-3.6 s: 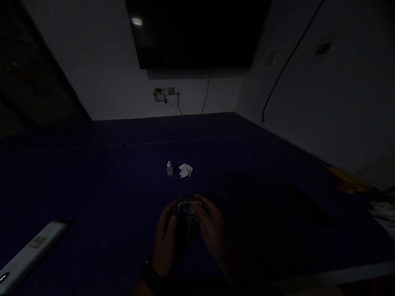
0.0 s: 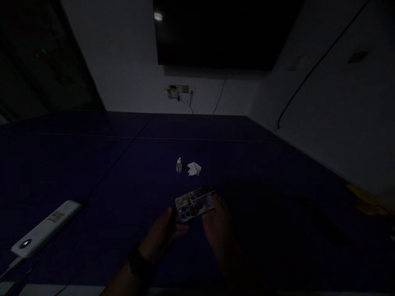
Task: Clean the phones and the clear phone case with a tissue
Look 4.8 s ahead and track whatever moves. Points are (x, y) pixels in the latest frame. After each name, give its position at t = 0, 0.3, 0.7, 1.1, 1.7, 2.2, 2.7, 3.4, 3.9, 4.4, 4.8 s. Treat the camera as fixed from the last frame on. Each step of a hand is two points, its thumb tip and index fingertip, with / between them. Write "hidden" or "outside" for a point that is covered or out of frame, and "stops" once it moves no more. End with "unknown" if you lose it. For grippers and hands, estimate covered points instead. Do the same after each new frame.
blue smartphone: (196, 204) (192, 205) (187, 208) (185, 212) stops
clear patterned phone case: (196, 204) (192, 205) (187, 208) (185, 212) stops
left hand: (175, 206)/(185, 210) (177, 202)/(180, 200) (177, 185)/(189, 187) (175, 188)/(188, 190) (178, 187)/(187, 195) (184, 199)/(184, 197) (173, 193)/(171, 183) (167, 193)/(166, 182) (166, 193)/(166, 182) (169, 195)/(170, 188) (180, 203)/(182, 200)
right hand: (214, 193)/(211, 193) (208, 207)/(208, 206) (197, 232)/(189, 223) (189, 233)/(193, 202) (187, 232)/(192, 203) (187, 234)/(188, 205) (201, 199)/(203, 187) (206, 194)/(210, 184) (206, 194)/(208, 184) (196, 195)/(198, 192) (190, 204)/(189, 198)

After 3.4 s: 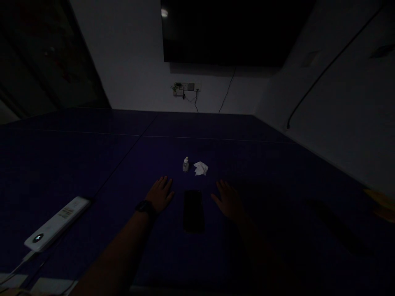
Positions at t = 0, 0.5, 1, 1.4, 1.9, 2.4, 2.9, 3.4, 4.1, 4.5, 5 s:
left hand: (174, 192)/(173, 181) (173, 192)/(172, 181) (175, 194)/(176, 187) (188, 203)/(189, 200) (188, 197)/(187, 187) (188, 194)/(189, 187) (185, 193)/(189, 189) (188, 195)/(190, 189) (188, 194)/(191, 188) (189, 195)/(191, 188) (190, 195)/(194, 190)
right hand: (213, 195)/(216, 184) (213, 195)/(215, 184) (203, 195)/(204, 192) (197, 205)/(196, 198) (202, 198)/(201, 189) (202, 199)/(203, 187) (208, 196)/(202, 187) (207, 196)/(199, 194) (202, 196)/(195, 198) stops

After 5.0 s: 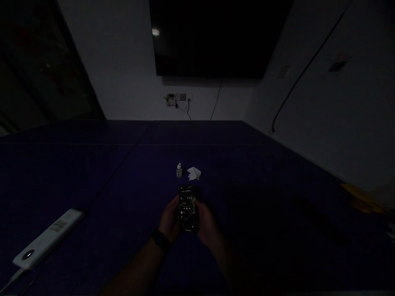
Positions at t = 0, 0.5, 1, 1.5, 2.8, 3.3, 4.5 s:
blue smartphone: (188, 209) (188, 210) (188, 210) (188, 211) (186, 207) (187, 211) (187, 229)
clear patterned phone case: (188, 209) (189, 210) (189, 210) (189, 211) (186, 207) (187, 211) (187, 229)
left hand: (182, 199)/(187, 194) (184, 200)/(188, 195) (184, 200)/(188, 196) (184, 200)/(187, 196) (181, 198)/(183, 192) (186, 206)/(189, 209) (185, 232)/(186, 236)

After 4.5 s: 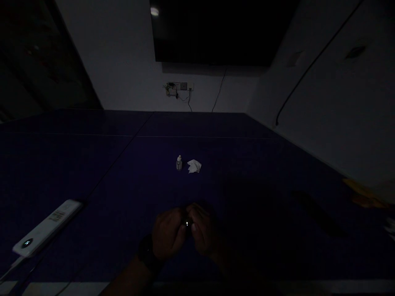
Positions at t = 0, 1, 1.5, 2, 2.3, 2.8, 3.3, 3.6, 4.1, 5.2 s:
blue smartphone: (187, 221) (185, 227) (189, 223) (194, 225) (200, 229) (206, 218) (204, 201) (203, 198) (199, 198) (199, 198)
clear patterned phone case: (187, 221) (185, 224) (187, 221) (192, 224) (197, 225) (189, 211) (174, 203) (172, 198) (172, 199) (164, 197)
left hand: (185, 225)/(186, 228) (184, 228)/(184, 236) (187, 220)/(185, 231) (191, 219)/(190, 229) (195, 221)/(194, 230) (194, 220)/(195, 221) (173, 189)/(170, 191) (171, 187)/(171, 186) (171, 189)/(169, 187) (167, 190)/(167, 189)
right hand: (191, 225)/(186, 227) (189, 225)/(191, 234) (190, 237)/(192, 221) (191, 227)/(193, 222) (191, 230)/(198, 226) (200, 225)/(206, 201) (205, 181)/(203, 184) (200, 179)/(201, 180) (197, 181)/(197, 182) (199, 175)/(196, 165)

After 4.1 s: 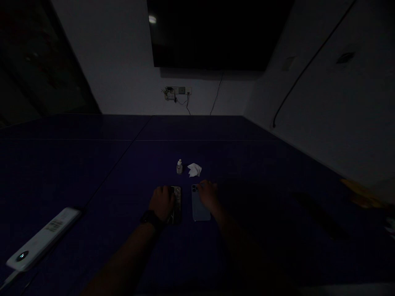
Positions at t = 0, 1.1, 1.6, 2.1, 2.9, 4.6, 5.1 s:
clear patterned phone case: (173, 205) (167, 202) (164, 201) (161, 201) (178, 182) stops
white tissue: (194, 169) (194, 169) (193, 168) (207, 165) (203, 164) hidden (205, 166)
small clear bottle with white cap: (180, 167) (180, 167) (180, 167) (180, 167) (180, 167) (180, 165) (197, 156)
right hand: (198, 185)/(198, 186) (200, 179)/(197, 168) (195, 173)/(192, 171) (208, 161)/(206, 160) (204, 165)/(202, 165) unknown

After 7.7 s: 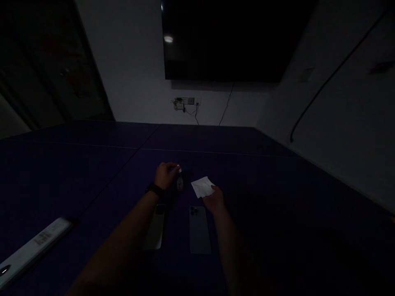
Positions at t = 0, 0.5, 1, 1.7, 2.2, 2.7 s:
clear patterned phone case: (156, 227) (156, 227) (156, 227) (154, 228) (138, 246) (137, 256)
white tissue: (202, 187) hidden hidden (202, 187) (207, 188) (209, 208)
left hand: (179, 166)/(179, 168) (179, 167)/(179, 168) (180, 172)/(178, 170) (159, 225)/(155, 214) (167, 236)/(154, 222) (159, 255)/(169, 222)

